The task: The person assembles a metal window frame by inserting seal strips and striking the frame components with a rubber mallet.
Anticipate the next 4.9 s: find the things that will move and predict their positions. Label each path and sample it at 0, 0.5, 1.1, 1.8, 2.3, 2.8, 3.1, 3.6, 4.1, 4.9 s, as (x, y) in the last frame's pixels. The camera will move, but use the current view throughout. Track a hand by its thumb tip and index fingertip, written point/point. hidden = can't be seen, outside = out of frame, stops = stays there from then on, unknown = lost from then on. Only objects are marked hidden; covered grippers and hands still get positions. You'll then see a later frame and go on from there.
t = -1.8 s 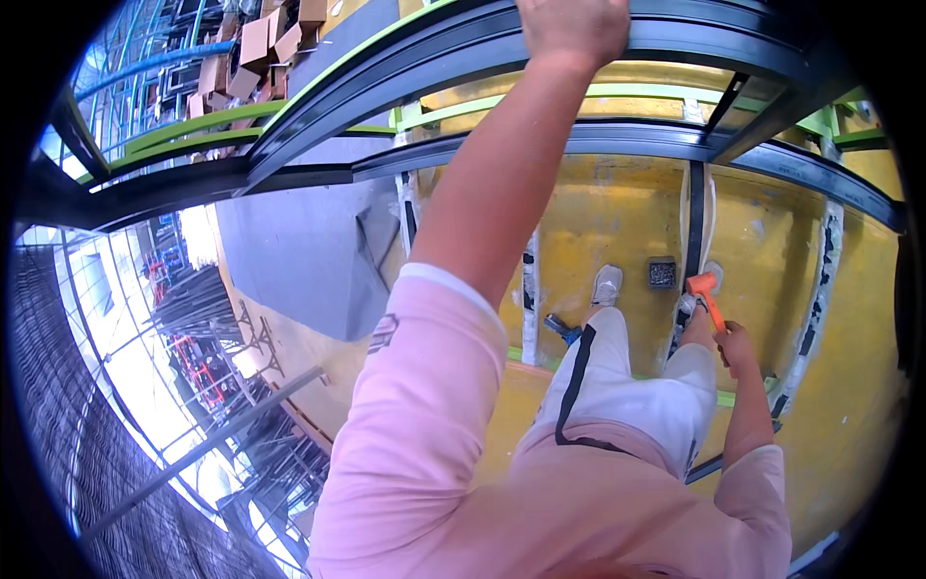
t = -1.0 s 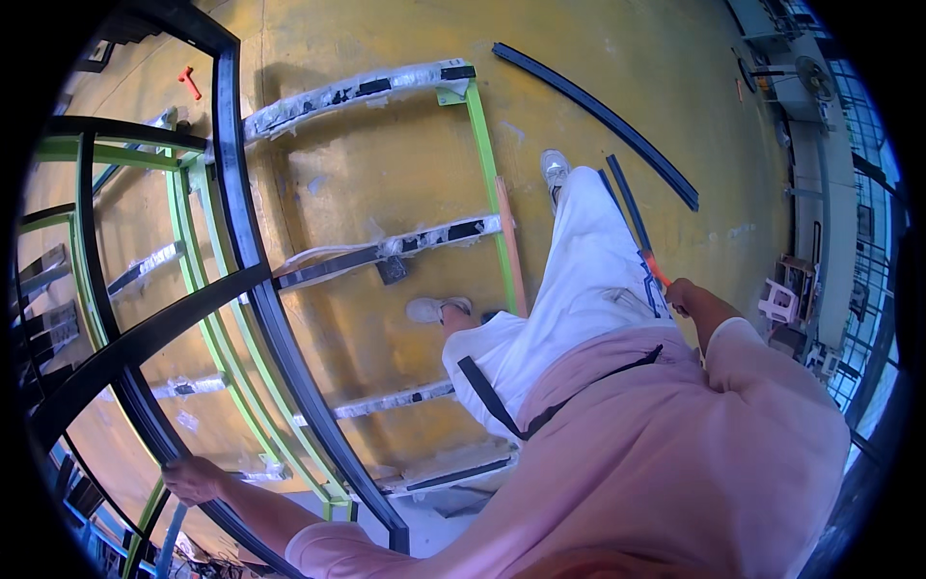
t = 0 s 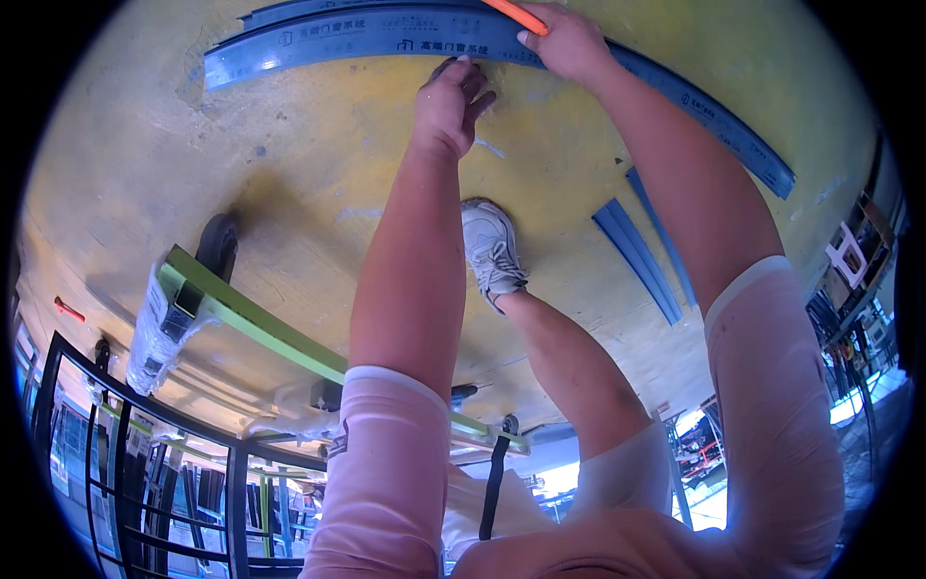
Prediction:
orange rubber mallet: (517, 14) (623, 156) (398, 422) (336, 491) (327, 449) (323, 465) (325, 469) (323, 473) (318, 476) (283, 459)
long gray cover strip with printed film: (485, 35) (420, 261) (432, 471) (378, 483) (374, 460) (361, 476) (352, 479) (323, 475) (314, 475) (310, 473)
left hand: (459, 64)/(461, 62) (479, 281)/(485, 255) (400, 498)/(403, 485) (386, 477)/(384, 468) (384, 465)/(381, 453) (374, 476)/(373, 469) (373, 478)/(372, 470) (360, 478)/(349, 483) (349, 473)/(333, 478) (344, 473)/(334, 473)
right hand: (519, 34)/(514, 10) (649, 205)/(632, 190) (453, 477)/(451, 452) (334, 498)/(331, 494) (322, 454)/(320, 454) (311, 469)/(313, 471) (312, 471)/(314, 474) (314, 471)/(314, 474) (310, 472)/(310, 476) (282, 458)/(278, 462)

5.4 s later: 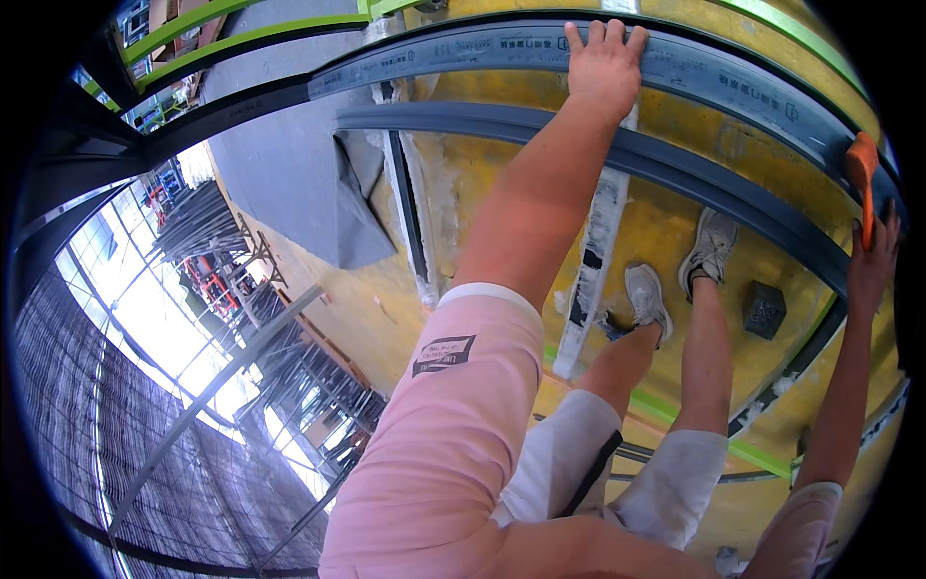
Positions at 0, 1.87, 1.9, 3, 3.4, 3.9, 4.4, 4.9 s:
orange rubber mallet: (865, 188) (898, 288) (895, 285) (741, 452) (726, 523) (808, 400) (776, 377) (767, 293)
long gray cover strip with printed film: (666, 69) (712, 68) (713, 69) (660, 39) stops
left hand: (627, 53)/(637, 36) (615, 44)/(623, 24) (614, 44)/(622, 23) (560, 141)/(555, 121) (496, 344)/(494, 327) (458, 232)/(471, 205) (584, 228)/(591, 213) (540, 130)/(551, 144)
right hand: (863, 218)/(874, 204) (886, 359)/(898, 310) (885, 362)/(896, 311) (733, 483)/(751, 466) (721, 516)/(722, 522) (780, 443)/(786, 445) (749, 389)/(742, 394) (743, 321)/(749, 324)

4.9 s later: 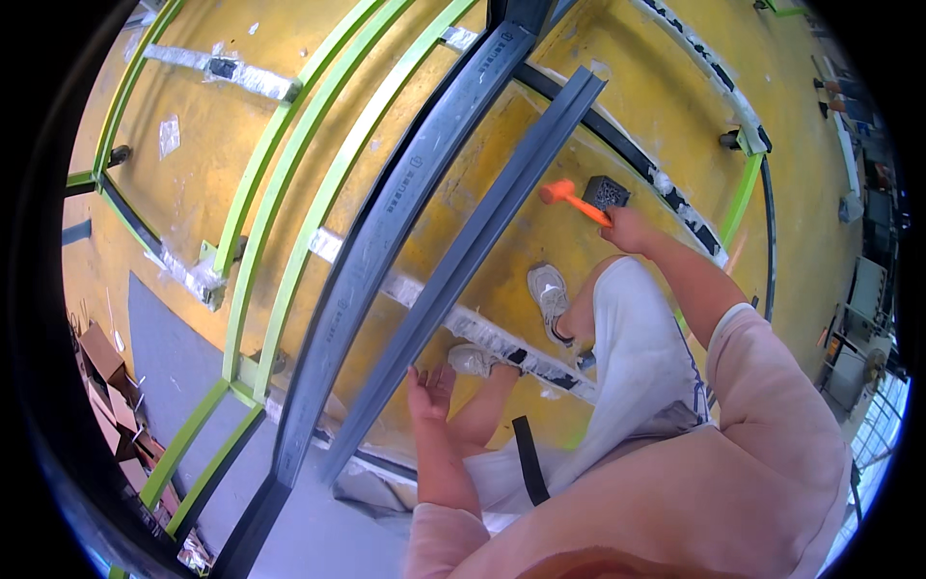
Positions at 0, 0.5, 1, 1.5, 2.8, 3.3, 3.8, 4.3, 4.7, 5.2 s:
orange rubber mallet: (579, 204) (599, 151) (580, 107) (539, 36) hidden outside outside outside (604, 92) (566, 165)
long gray cover strip with printed film: (456, 268) (433, 290) (343, 334) (212, 287) (50, 235) (72, 134) (82, 101) hidden (51, 237) (375, 235)
left hand: (413, 370)/(428, 365) (376, 374)/(376, 350) (329, 475)/(305, 443) (230, 538)/(191, 491) outside/(128, 542) (102, 510)/(84, 462) (105, 506)/(94, 456) (127, 558)/(86, 497) (154, 546)/(99, 496) (346, 481)/(314, 452)
right hand: (600, 233)/(607, 224) (610, 166)/(619, 170) (571, 133)/(563, 122) outside unknown

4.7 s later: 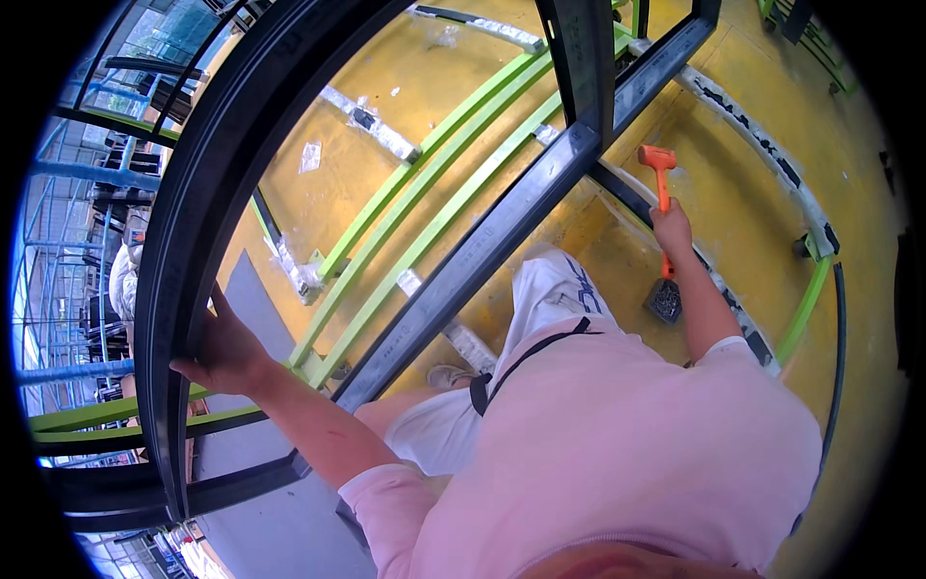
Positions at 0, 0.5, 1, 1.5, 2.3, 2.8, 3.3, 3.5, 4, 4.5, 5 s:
orange rubber mallet: (663, 188) (630, 261) (605, 273) stops
long gray cover strip with printed film: (470, 265) (470, 265) (396, 343) (387, 335) (312, 150) (546, 135) (609, 205) (623, 231) (588, 246) (602, 203) (736, 273)
long gray cover strip with printed film: (231, 174) (428, 269) (406, 410) (411, 444) (300, 462) (281, 409) (265, 345) (332, 334) (391, 329) (391, 329) (466, 264)
left hand: (173, 363)/(161, 318) (334, 433)/(323, 402) (389, 431)/(364, 417) (417, 439)/(392, 429) (294, 454)/(276, 457) unknown
right hand: (653, 210)/(662, 209) (648, 277)/(652, 263) (487, 294)/(463, 279) (476, 244)/(425, 245) (576, 214)/(495, 134) (554, 110)/(488, 38) outside outside outside (754, 4)/outside unknown

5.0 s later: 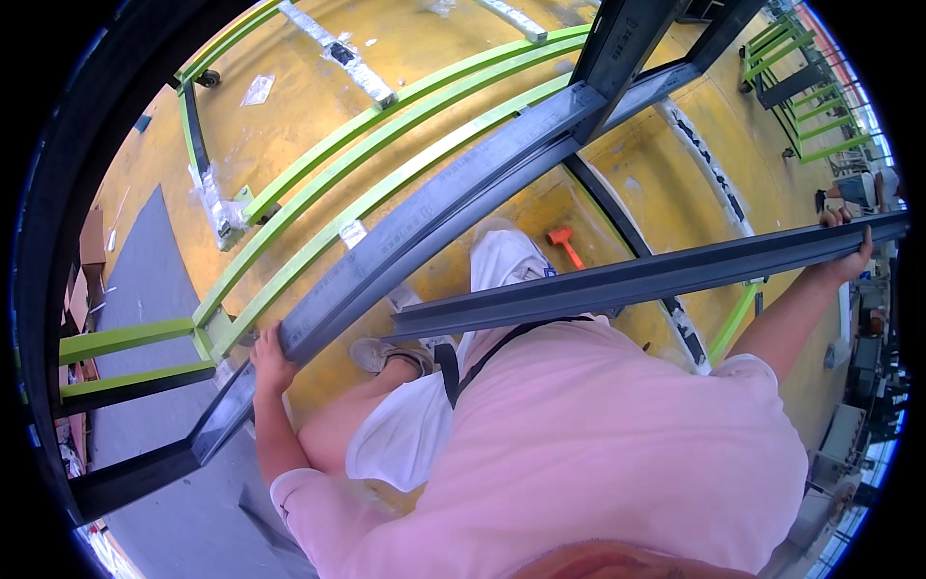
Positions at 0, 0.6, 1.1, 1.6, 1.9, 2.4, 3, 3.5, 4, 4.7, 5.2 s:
long gray cover strip with printed film: (694, 269) (660, 273) (453, 221) (239, 289) (204, 276) (267, 137) (301, 108) (248, 76) (220, 57) (198, 27) outside
long gray cover strip with printed film: (412, 232) (397, 251) stops
left hand: (291, 366)/(278, 325) (309, 372)/(291, 328) (381, 376)/(351, 289) (128, 481)/(105, 419) (83, 489)/(76, 479) (66, 474)/(54, 439) (71, 421)/(67, 422) (60, 457)/(57, 441) unknown
right hand: (862, 230)/(849, 211) (850, 240)/(837, 226) (805, 179)/(782, 131) (747, 117)/(664, 44) (706, 55)/(630, 27) (688, 2)/outside (655, 14)/outside outside outside outside outside

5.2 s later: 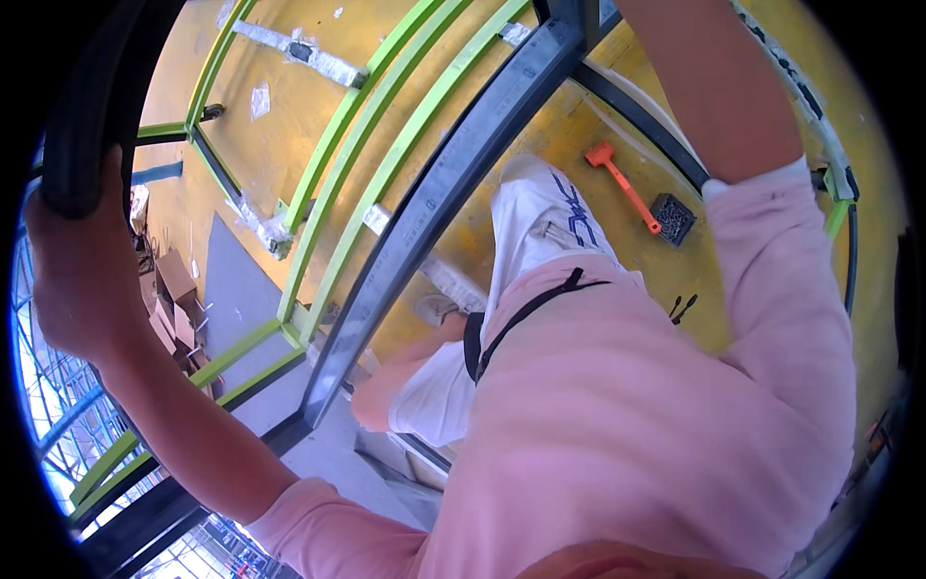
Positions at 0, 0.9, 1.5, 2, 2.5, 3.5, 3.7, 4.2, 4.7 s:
orange rubber mallet: (622, 185) outside (315, 155) (234, 449) (219, 475) (203, 441) hidden hidden hidden
long gray cover strip with printed film: (109, 101) (175, 70) (135, 282) (194, 520) stops
left hand: (112, 159)/(55, 191) (132, 170)/(77, 201) (138, 130)/(99, 148) (93, 122)/(92, 96) (166, 444)/(164, 437) (172, 465)/(157, 479) (209, 429)/(195, 453) (400, 297)/(364, 269) (370, 326)/(343, 300)

